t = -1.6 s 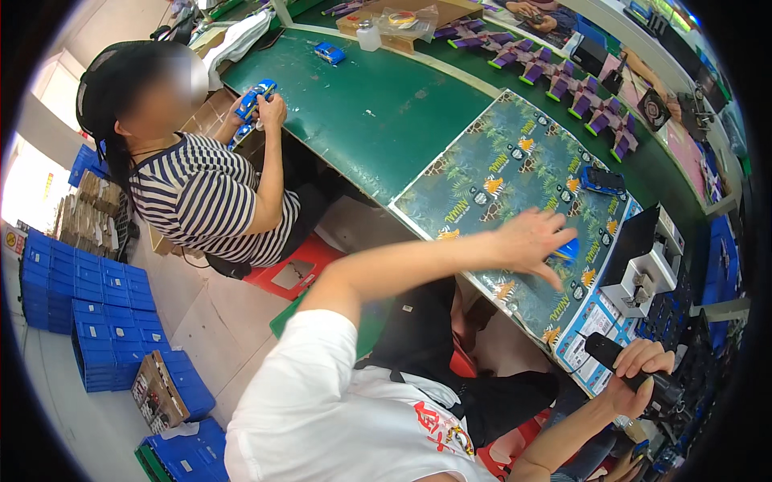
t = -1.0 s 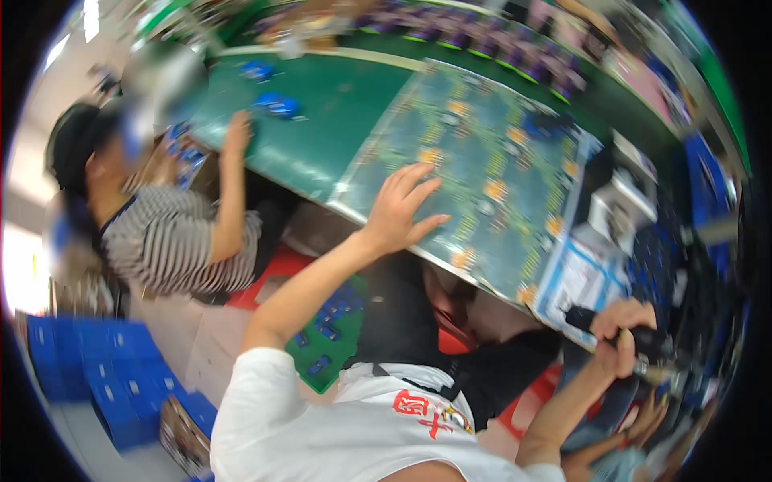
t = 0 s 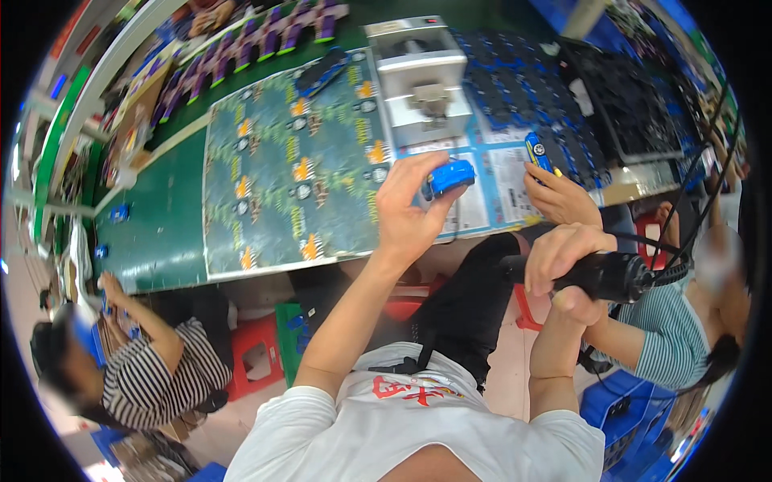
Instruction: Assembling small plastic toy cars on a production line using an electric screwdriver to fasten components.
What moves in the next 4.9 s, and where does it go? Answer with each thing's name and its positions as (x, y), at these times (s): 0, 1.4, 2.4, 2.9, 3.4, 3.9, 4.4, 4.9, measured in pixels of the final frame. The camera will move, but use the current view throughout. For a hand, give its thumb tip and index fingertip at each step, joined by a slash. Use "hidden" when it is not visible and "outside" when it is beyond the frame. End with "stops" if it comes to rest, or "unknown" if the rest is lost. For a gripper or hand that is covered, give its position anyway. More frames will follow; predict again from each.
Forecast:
black electric screwdriver: (585, 275) (364, 146) (323, 157) (444, 128) (448, 75) (393, 181) (372, 196) (357, 207)
blue toy car: (448, 180) (363, 209) (365, 209) (346, 201) (340, 206) (349, 197) stops
left hand: (454, 188)/(445, 159) (357, 182)/(366, 175) (370, 188)/(371, 175) (359, 203)/(346, 172) (352, 209)/(337, 177) (361, 198)/(346, 170) stops
right hand: (554, 303)/(563, 272) (428, 91)/(401, 102) (330, 144)/(340, 143) (521, 89)/(486, 89) (433, 36)/(449, 53) (433, 137)/(414, 153) (342, 207)/(362, 200) (345, 216)/(367, 205)

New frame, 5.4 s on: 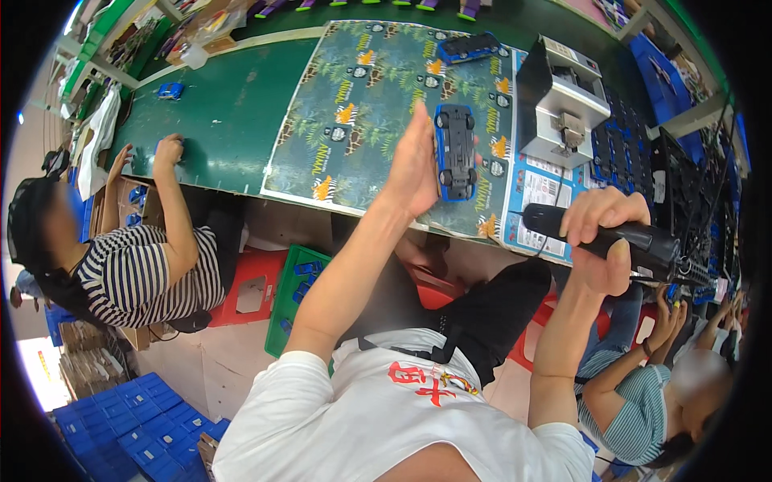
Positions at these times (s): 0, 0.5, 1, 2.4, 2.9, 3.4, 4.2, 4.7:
black electric screwdriver: (601, 234) (585, 219) (580, 222) (613, 225) (619, 203) stops
blue toy car: (455, 152) (420, 117) (303, 112) (375, 157) (370, 161) (363, 159) (368, 162) (370, 159)
left hand: (409, 103)/(466, 122) (370, 68)/(441, 89) (323, 147)/(313, 91) (346, 153)/(389, 135) (337, 154)/(381, 139) (331, 150)/(376, 129) (336, 153)/(379, 134) (338, 149)/(380, 136)
right hand: (618, 254)/(610, 218) (572, 203)/(581, 200) (592, 205)/(594, 206) (618, 218)/(638, 201) (623, 248)/(649, 242) (479, 232)/(500, 210) (389, 218)/(392, 185) (395, 219)/(401, 180)

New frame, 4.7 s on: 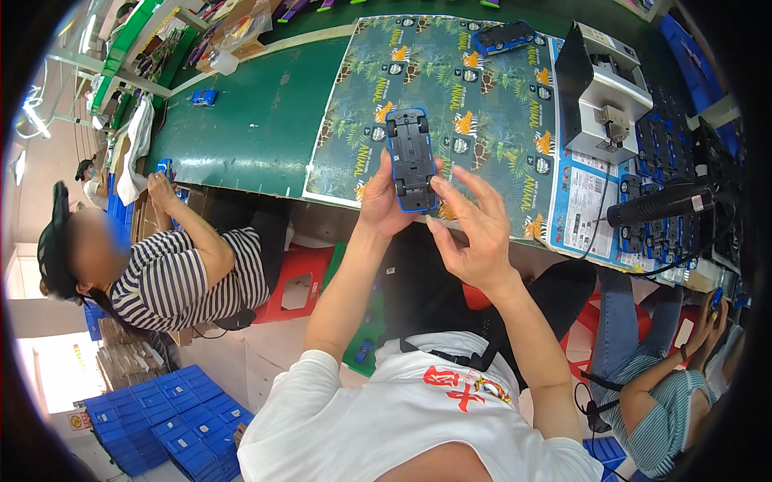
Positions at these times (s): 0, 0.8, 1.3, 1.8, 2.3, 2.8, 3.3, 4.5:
blue toy car: (411, 160) (414, 165) (430, 182) (445, 191) (447, 199) (446, 202) (453, 226) (484, 217)
left hand: (377, 151)/(420, 137) (383, 160)/(427, 146) (395, 170)/(442, 158) (417, 177)/(445, 163) (421, 187)/(451, 171) (422, 172)/(467, 194) (441, 188)/(475, 223) (464, 244)/(455, 202)
right hand: (439, 222)/(443, 183) (434, 189)/(446, 186) (447, 143)/(460, 133) (425, 167)/(440, 136) (439, 168)/(438, 141) (470, 173)/(460, 145) (470, 198)/(470, 193) (516, 194)/(513, 174)

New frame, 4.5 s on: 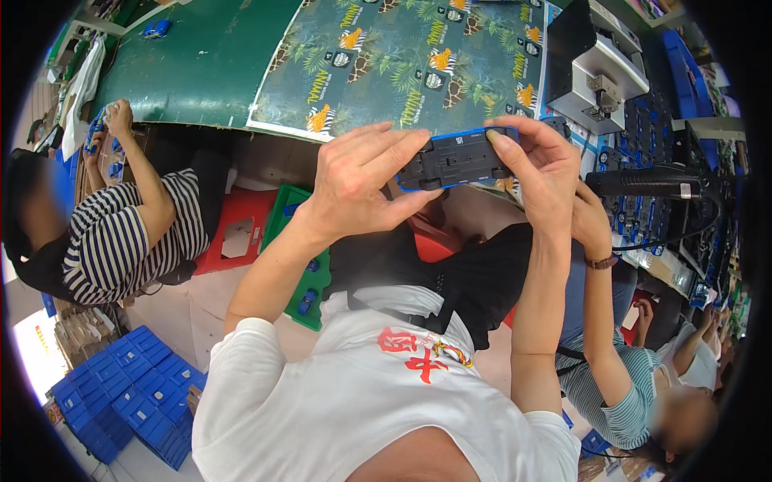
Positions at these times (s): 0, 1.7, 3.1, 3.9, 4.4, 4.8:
blue toy car: (458, 159) (470, 191) (460, 185) (454, 193) (446, 181) (443, 179)
left hand: (431, 187)/(429, 137) (424, 197)/(427, 177) (422, 161)/(431, 156) (457, 163)/(469, 178) (444, 146)/(461, 162) (439, 147)/(456, 160)
right hand: (498, 140)/(496, 119) (489, 169)/(492, 158) (507, 167)/(513, 146) (507, 170)/(507, 145) (499, 206)/(503, 177) (504, 210)/(518, 177)

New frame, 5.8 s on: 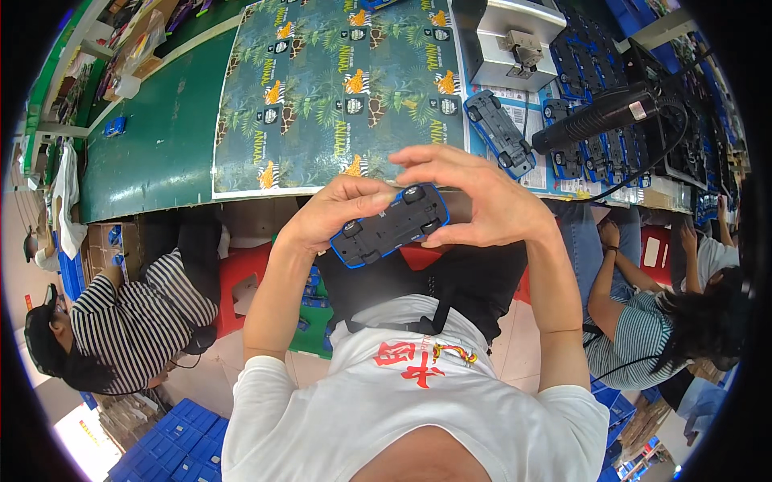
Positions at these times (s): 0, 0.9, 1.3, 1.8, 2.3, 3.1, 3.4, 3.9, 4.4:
blue toy car: (390, 225) (383, 241) (382, 243) (382, 233) (387, 221) (371, 180) (353, 174) (313, 179) (292, 176)
left hand: (384, 198)/(400, 202) (392, 218)/(408, 215) (395, 221)/(409, 219) (395, 205)/(409, 204) (395, 200)/(411, 198) (370, 168)/(395, 168) (353, 155)/(385, 157) (340, 143)/(371, 144) (334, 141)/(363, 138)
right hand: (432, 240)/(405, 175) (427, 232)/(422, 215) (419, 236)/(421, 217) (418, 208)/(420, 199) (418, 204)/(418, 191) (448, 204)/(449, 166) (433, 227)/(438, 187) (386, 244)/(382, 208) (386, 248)/(381, 223)

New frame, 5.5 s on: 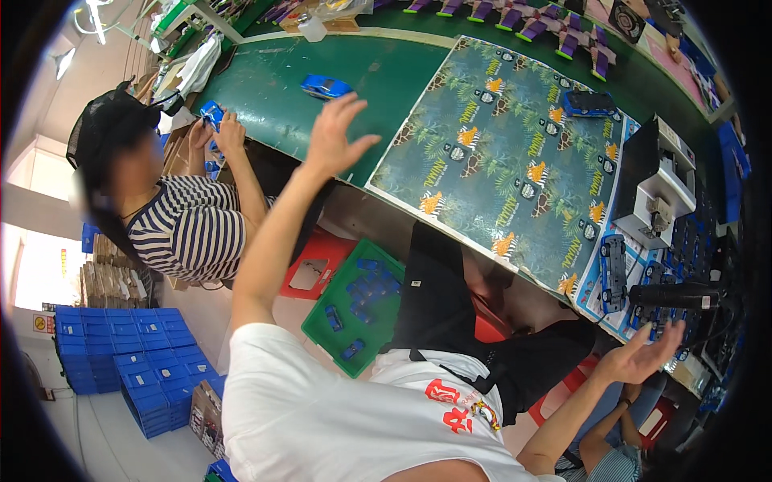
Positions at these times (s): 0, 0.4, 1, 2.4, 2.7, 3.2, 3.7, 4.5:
black electric screwdriver: (675, 295) (675, 277) (680, 318) (706, 229) (700, 293) (691, 297) (713, 249) (686, 295)
blue toy car: (613, 272) (613, 272) (612, 277) (578, 280) stops
left hand: (372, 138)/(364, 103) (511, 216)/(511, 198) (616, 277)/(616, 241) (593, 258)/(593, 258) (594, 261)/(595, 255) stops
right hand: (652, 326)/(677, 326) (691, 251)/(694, 238) (669, 303)/(677, 285) (700, 188)/(693, 205) (719, 289)/(709, 276) (701, 293)/(694, 284) (715, 205)/(711, 218) (693, 279)/(686, 276)

